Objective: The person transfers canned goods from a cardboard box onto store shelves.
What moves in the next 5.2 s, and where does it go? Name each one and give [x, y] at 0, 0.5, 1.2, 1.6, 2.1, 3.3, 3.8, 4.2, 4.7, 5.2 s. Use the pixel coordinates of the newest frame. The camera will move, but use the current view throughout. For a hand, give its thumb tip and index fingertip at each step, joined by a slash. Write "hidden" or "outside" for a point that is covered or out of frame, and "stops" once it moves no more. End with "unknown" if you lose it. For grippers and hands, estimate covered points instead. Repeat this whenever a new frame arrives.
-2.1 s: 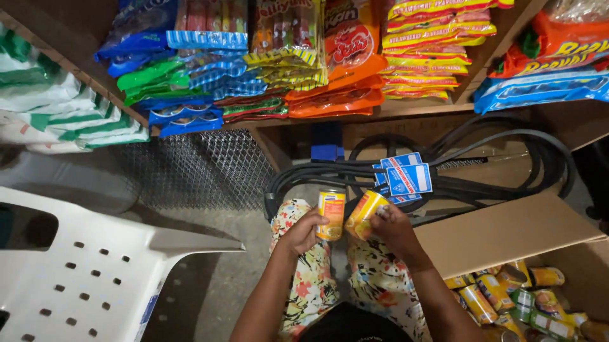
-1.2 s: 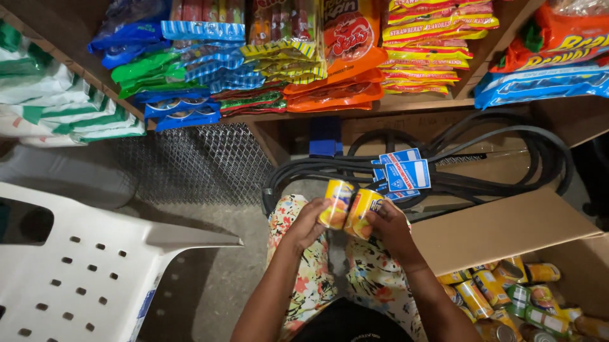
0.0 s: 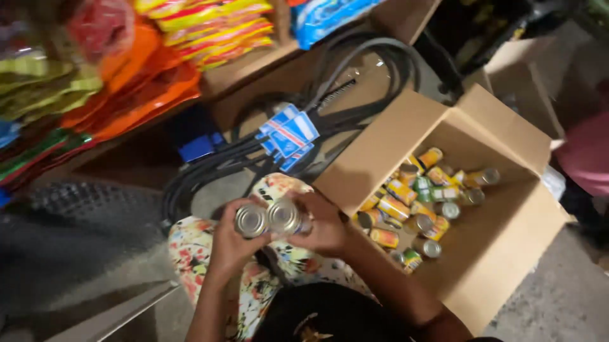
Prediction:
yellow Argentina can: [250, 220] [267, 238] [270, 238] hidden hidden hidden hidden hidden hidden hidden
yellow Argentina can: [285, 217] [298, 236] [294, 239] [297, 240] [299, 240] [291, 226] [295, 225] [291, 219] [291, 226] [297, 241]
yellow Argentina can: [419, 224] [419, 224] [419, 224] [419, 224] [419, 224] [412, 222] [399, 204] [331, 211] [328, 207] [286, 197]
left hand: [274, 237]/[254, 203] [287, 249]/[275, 213] [300, 258]/[287, 212] [299, 257]/[294, 218] [300, 254]/[306, 215] [293, 245]/[291, 202] [299, 245]/[294, 202] [300, 242]/[291, 199] [298, 245]/[290, 204] [297, 259]/[301, 224]
right hand: [287, 238]/[290, 199] [288, 247]/[293, 213] [290, 248]/[291, 215] [291, 255]/[291, 218] [305, 256]/[304, 211] [424, 231]/[431, 219] [427, 200]/[410, 181] [353, 187]/[327, 193] [338, 221]/[343, 187] [294, 215]/[289, 177]

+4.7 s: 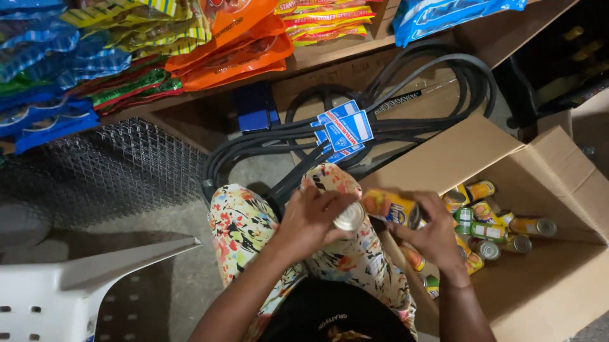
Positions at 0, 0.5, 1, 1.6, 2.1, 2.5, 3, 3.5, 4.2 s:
yellow Argentina can: [348, 217] [351, 234] [353, 235] [351, 238] [349, 235] [352, 229] [349, 231] [349, 231] [355, 233]
yellow Argentina can: [391, 208] [356, 188] [347, 202] [349, 203] [362, 194] [367, 186] [357, 186] [354, 189] [358, 194]
left hand: [350, 238]/[354, 196] [345, 250]/[362, 218] [350, 244]/[353, 201] [350, 254]/[367, 209] [354, 251]/[358, 210] [355, 247]/[359, 207] [354, 246]/[358, 207] [356, 243]/[358, 205] [359, 248]/[362, 208]
right hand: [392, 224]/[406, 193] [351, 207]/[354, 169] [357, 212]/[345, 176] [345, 209]/[340, 172] [414, 212]/[410, 193] [411, 258]/[417, 262] [409, 256]/[414, 266] [454, 235]/[444, 226] [447, 240]/[441, 226]

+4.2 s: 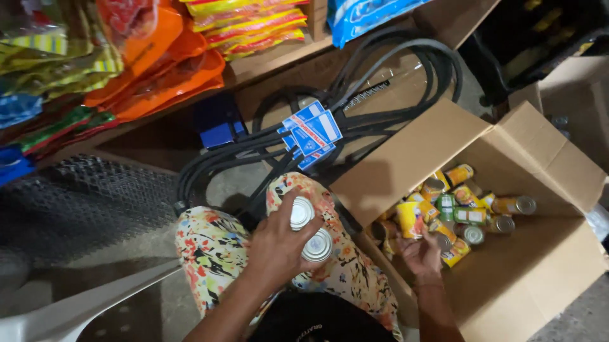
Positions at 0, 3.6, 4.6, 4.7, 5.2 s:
yellow Argentina can: hidden hidden [393, 241] [392, 238] [385, 231]
right hand: [422, 229]/[415, 216] [179, 144]/[154, 59] [414, 263]/[411, 249] [408, 261]/[410, 247] [430, 247]/[432, 242]

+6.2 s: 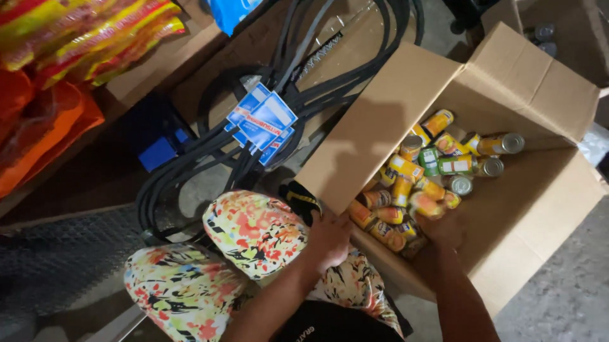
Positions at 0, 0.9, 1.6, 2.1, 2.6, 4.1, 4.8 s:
yellow Argentina can: hidden hidden hidden [398, 194] [386, 202] [347, 210] [345, 211]
left hand: [348, 243]/[349, 226] [351, 249]/[348, 234] [349, 251]/[346, 234] [352, 243]/[348, 232] [363, 227]/[355, 208] [358, 224]/[347, 207] [358, 227]/[348, 209]
right hand: [404, 208]/[435, 190] [361, 190]/[369, 171] [389, 177]/[388, 173] [413, 202]/[417, 187] [410, 197]/[398, 179] [388, 211]/[387, 207] [436, 184]/[455, 174]

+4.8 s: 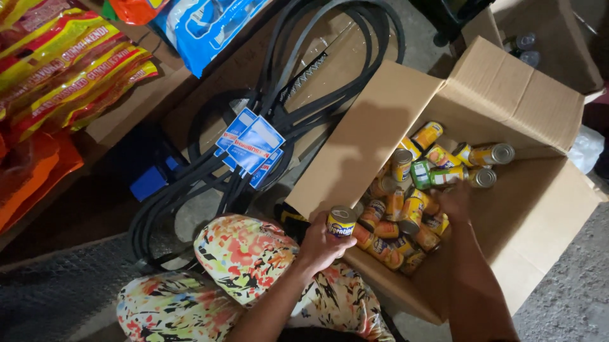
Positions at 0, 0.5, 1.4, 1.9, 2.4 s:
yellow Argentina can: [341, 223] [340, 220] [335, 210] [334, 208] [331, 207]
yellow Argentina can: [481, 178] [474, 172] [443, 181] [418, 189] [351, 243]
left hand: [354, 239]/[344, 221] [352, 237]/[341, 219] [348, 226]/[339, 204] [344, 225]/[330, 204] [343, 226]/[329, 210]
right hand: [432, 189]/[452, 179] [464, 183]/[482, 171] [440, 187]/[455, 189] [448, 195]/[427, 182] [390, 200]/[367, 207]

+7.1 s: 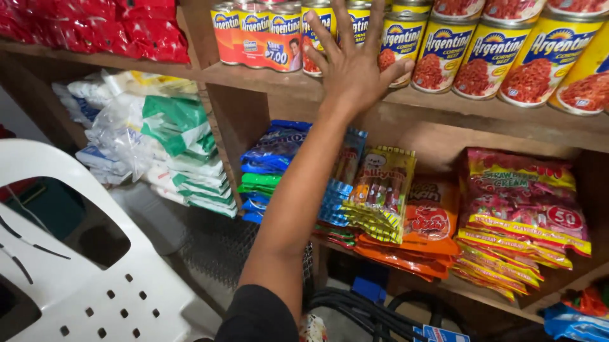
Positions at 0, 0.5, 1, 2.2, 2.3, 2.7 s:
left hand: [410, 64]/[378, 0] [398, 56]/[373, 12] [401, 52]/[377, 19] outside outside outside

